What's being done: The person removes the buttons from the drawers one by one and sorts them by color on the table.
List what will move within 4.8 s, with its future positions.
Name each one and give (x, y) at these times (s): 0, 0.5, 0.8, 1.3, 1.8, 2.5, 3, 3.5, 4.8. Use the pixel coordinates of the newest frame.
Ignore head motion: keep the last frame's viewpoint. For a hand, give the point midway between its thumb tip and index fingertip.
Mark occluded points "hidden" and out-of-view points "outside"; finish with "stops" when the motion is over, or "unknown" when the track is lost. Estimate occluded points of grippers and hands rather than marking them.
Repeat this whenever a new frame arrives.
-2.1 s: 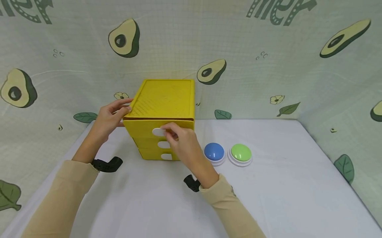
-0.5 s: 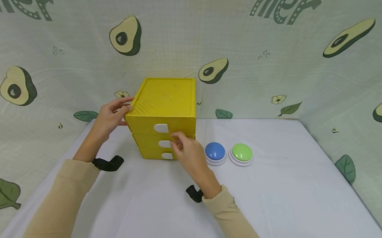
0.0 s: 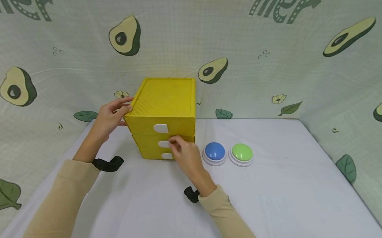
yellow drawer with white handle: (164, 141) (163, 141) (163, 141) (163, 143) (163, 146) (162, 149) (162, 151) (162, 153) (160, 158)
right hand: (169, 144) (169, 144) (169, 145) (168, 146) (168, 152) (168, 160) (168, 164) (167, 167) (165, 179)

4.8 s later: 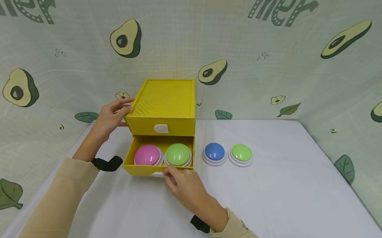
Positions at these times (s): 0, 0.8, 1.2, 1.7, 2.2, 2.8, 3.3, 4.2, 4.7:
right hand: (165, 178) (165, 183) (163, 184) (153, 176) (147, 160) (141, 161) stops

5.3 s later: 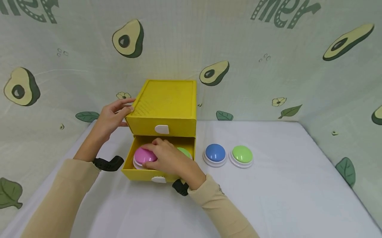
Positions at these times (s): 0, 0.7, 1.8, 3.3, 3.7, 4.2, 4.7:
pink button with white base: (146, 157) (148, 151) (214, 148) (267, 149) (268, 153) stops
right hand: (141, 159) (143, 152) (218, 152) (271, 148) (271, 152) stops

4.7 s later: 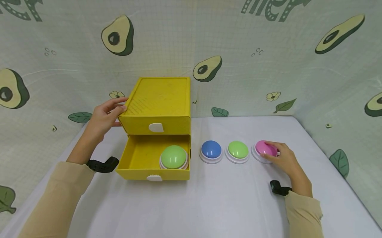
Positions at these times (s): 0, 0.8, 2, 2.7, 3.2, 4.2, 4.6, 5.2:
green button with white base: (174, 158) (174, 158) (174, 158) (173, 159) (173, 159) (168, 155) (167, 152) (176, 149)
right hand: (267, 149) (266, 140) (184, 156) (168, 162) (168, 164) (163, 156) (163, 152) (172, 150)

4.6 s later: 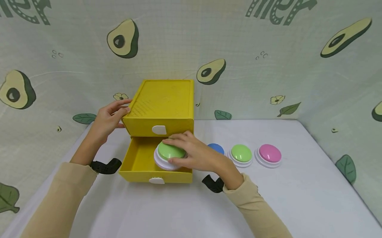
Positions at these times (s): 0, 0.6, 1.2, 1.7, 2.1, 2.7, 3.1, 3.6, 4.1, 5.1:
green button with white base: (170, 154) (179, 151) (199, 154) (219, 158) (229, 163) (238, 167) (242, 169) (243, 171) (244, 175) (244, 179)
right hand: (166, 154) (175, 152) (197, 155) (218, 161) (228, 166) (237, 170) (241, 171) (242, 172) (243, 176) (243, 181)

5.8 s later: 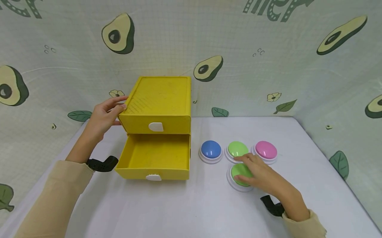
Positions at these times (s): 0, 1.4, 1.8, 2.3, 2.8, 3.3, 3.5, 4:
yellow drawer with white handle: (155, 158) (155, 158) (154, 158) (155, 158) (156, 158) (156, 155) (156, 155) (157, 151)
right hand: (237, 171) (162, 191) (155, 183) (155, 181) (156, 179) (157, 172) (158, 170) (159, 162)

